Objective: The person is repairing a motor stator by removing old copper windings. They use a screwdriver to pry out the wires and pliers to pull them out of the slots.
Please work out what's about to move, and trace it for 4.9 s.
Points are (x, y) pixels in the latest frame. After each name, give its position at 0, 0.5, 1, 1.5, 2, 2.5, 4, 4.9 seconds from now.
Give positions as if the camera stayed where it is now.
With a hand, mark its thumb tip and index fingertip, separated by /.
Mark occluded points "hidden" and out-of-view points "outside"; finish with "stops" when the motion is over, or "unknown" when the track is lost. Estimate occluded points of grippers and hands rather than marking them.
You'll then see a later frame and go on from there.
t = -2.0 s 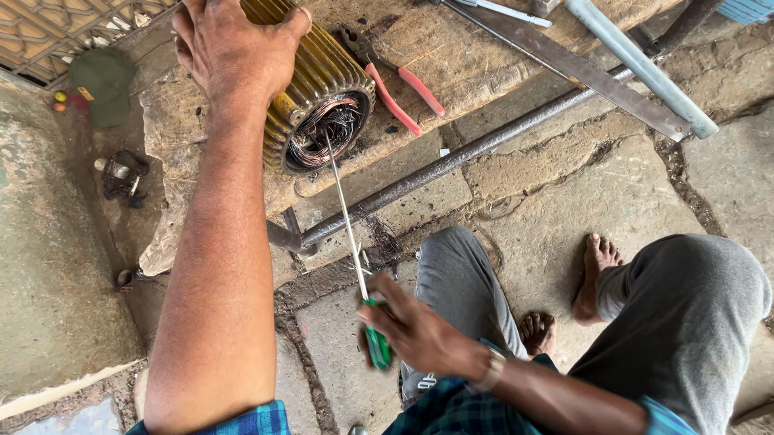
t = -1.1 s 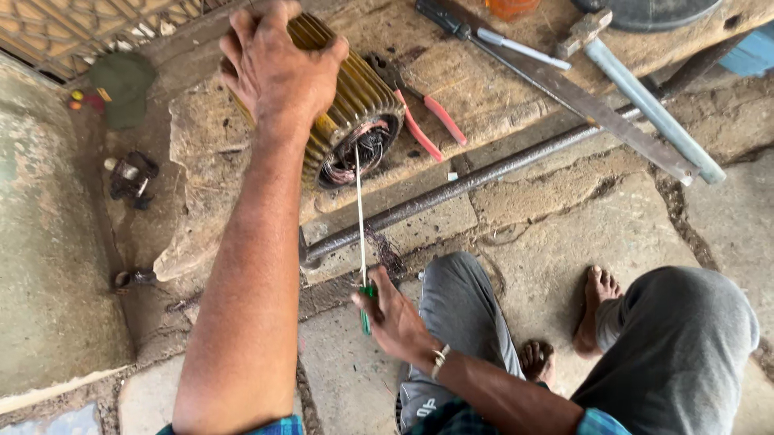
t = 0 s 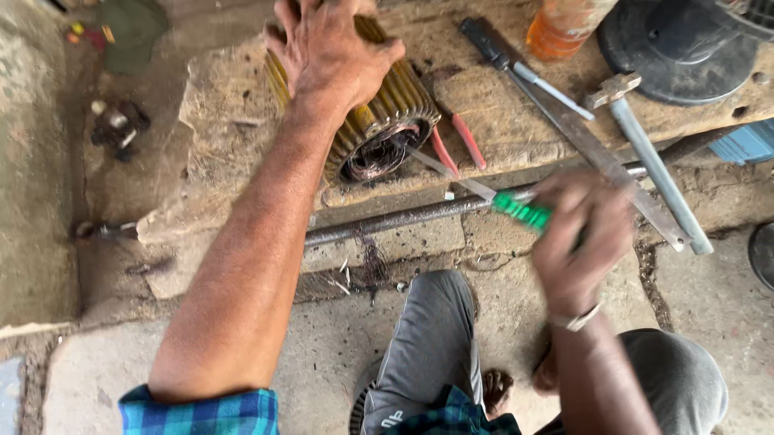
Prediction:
yellow ribbed motor stator: (381, 106) (373, 115) (368, 111) (370, 113) (366, 116) (367, 119) (380, 111) (383, 111)
green-handled screwdriver: (484, 192) (436, 227) (457, 247) (469, 247) (492, 226) (491, 213) (415, 284) (425, 281)
left hand: (401, 49)/(369, 17) (399, 40)/outside (399, 63)/(383, 38) (402, 61)/(385, 29) (410, 58)/(378, 28) (407, 62)/(379, 41) (405, 26)/outside (402, 27)/outside
right hand: (587, 183)/(566, 175) (458, 247)/(449, 230) (498, 302)/(494, 288) (519, 324)/(512, 276) (575, 278)/(539, 247) (563, 278)/(551, 245) (416, 350)/(418, 321) (429, 347)/(424, 320)

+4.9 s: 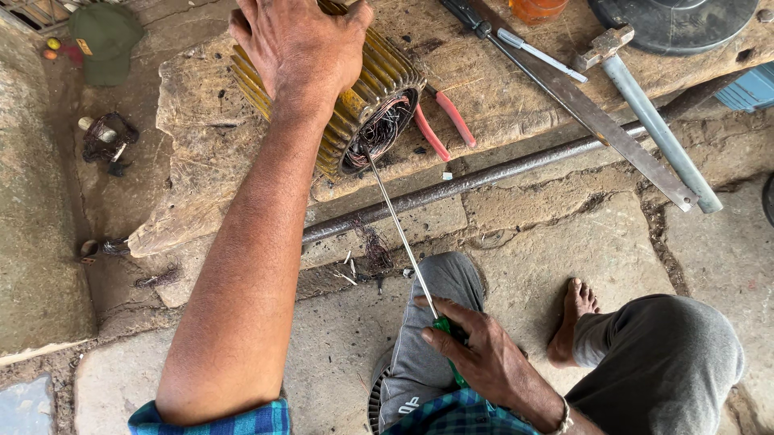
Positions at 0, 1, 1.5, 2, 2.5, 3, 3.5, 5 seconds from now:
yellow ribbed motor stator: (359, 97) (354, 90) (356, 93) (353, 82) (343, 85) (342, 97) stops
green-handled screwdriver: (414, 266) (476, 149) (444, 257) (482, 69) (453, 38) stops
red-handled pliers: (431, 104) (431, 104) (431, 104) (431, 104) (431, 104) (431, 104) (431, 104) (412, 189)
left hand: (369, 7)/outside (376, 21)/(347, 12) (363, 26)/outside (356, 35)/(326, 5) (357, 27)/(331, 19) (356, 24)/(331, 15) (356, 25)/(330, 19) (348, 32)/(318, 24)
right hand: (424, 330)/(419, 304) (484, 143)/(476, 105) (485, 291)/(480, 277) (470, 116)/(477, 68) (362, 157)/(425, 62) (377, 133)/(416, 71) (401, 161)/(391, 156) (414, 237)/(419, 240)

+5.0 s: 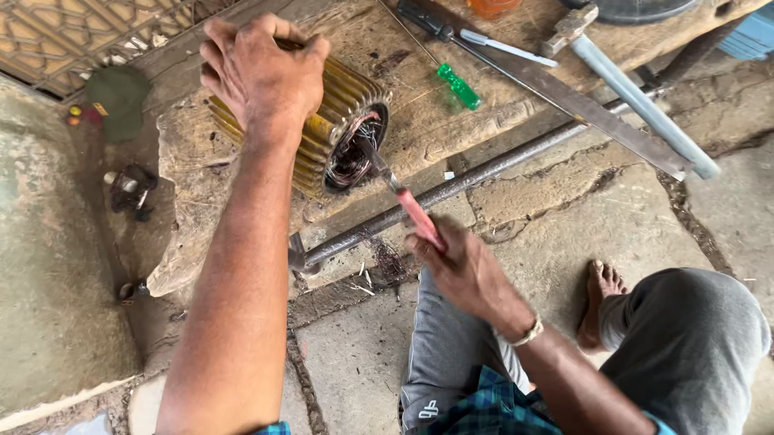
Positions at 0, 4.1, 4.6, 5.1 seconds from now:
yellow ribbed motor stator: (324, 118) hidden (309, 112) (307, 113)
green-handled screwdriver: (427, 52) (427, 52) (424, 63) (455, 206)
red-handled pliers: (403, 193) (477, 198) (426, 116) (426, 116)
right hand: (414, 238)/(421, 241) (477, 239)/(471, 201) (435, 86)/(442, 71) (482, 258)/(469, 247)

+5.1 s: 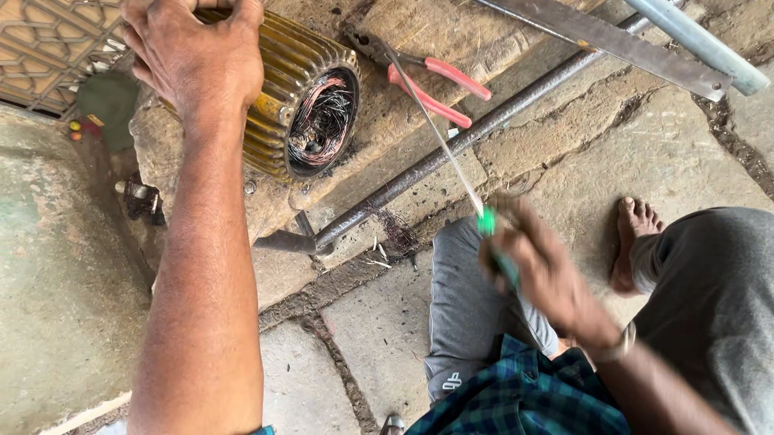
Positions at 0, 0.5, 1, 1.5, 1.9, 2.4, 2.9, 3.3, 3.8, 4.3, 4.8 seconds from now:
yellow ribbed motor stator: (278, 91) (263, 105) (267, 100) (269, 101) (273, 103) (276, 98) (275, 96) (277, 97) stops
green-handled screwdriver: (460, 172) (408, 255) (385, 270) (366, 280) (333, 289) (380, 213) (449, 126) (388, 264) (367, 275) (342, 282) (399, 194)
left hand: (254, 2)/outside (231, 22)/(141, 9) (232, 22)/(127, 16) (237, 21)/(132, 14) (237, 19)/(121, 11) (248, 20)/outside (253, 33)/(225, 27) (256, 15)/outside (258, 14)/(154, 2) (257, 23)/outside (254, 22)/(193, 3)
right hand: (496, 228)/(481, 215) (443, 330)/(438, 310) (425, 342)/(412, 335) (392, 348)/(382, 364) (333, 357)/(332, 368) (402, 276)/(408, 238) (440, 139)/(482, 64) (418, 323)/(407, 298) (382, 344)/(380, 346) (348, 356)/(348, 354) (434, 239)/(430, 211)

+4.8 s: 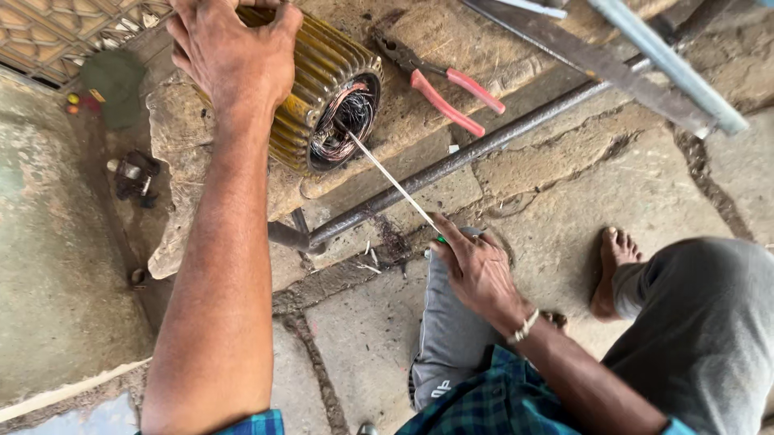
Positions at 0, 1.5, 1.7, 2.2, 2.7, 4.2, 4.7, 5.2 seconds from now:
yellow ribbed motor stator: (307, 87) (318, 86) (319, 88) (316, 92) (313, 95) (311, 90) (305, 90) (280, 86)
green-handled screwdriver: (405, 196) (514, 93) (482, 26) (499, 33) (499, 33) (499, 33) (499, 33) hidden
red-handled pliers: (433, 77) (433, 77) (433, 77) (456, 145) (434, 192) (401, 147) (392, 149) (382, 141)
left hand: (293, 18)/outside outside (328, 10)/(296, 2) unknown
right hand: (434, 242)/(432, 215) (537, 156)/(539, 149) (486, 57)/(484, 35) (464, 163)/(446, 173) (457, 214)/(427, 200) (404, 196)/(416, 163) (404, 190)/(380, 146) (383, 158)/(401, 168)

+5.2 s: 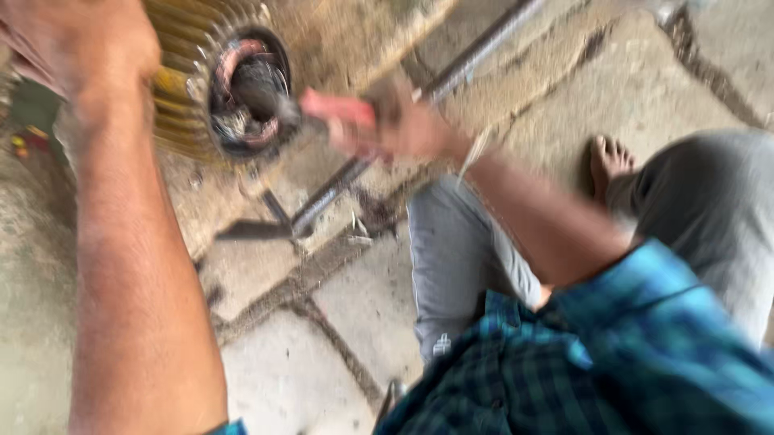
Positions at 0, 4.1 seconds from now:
red-handled pliers: (308, 106) (291, 119)
right hand: (316, 125)/(343, 130) (296, 179)/(320, 164)

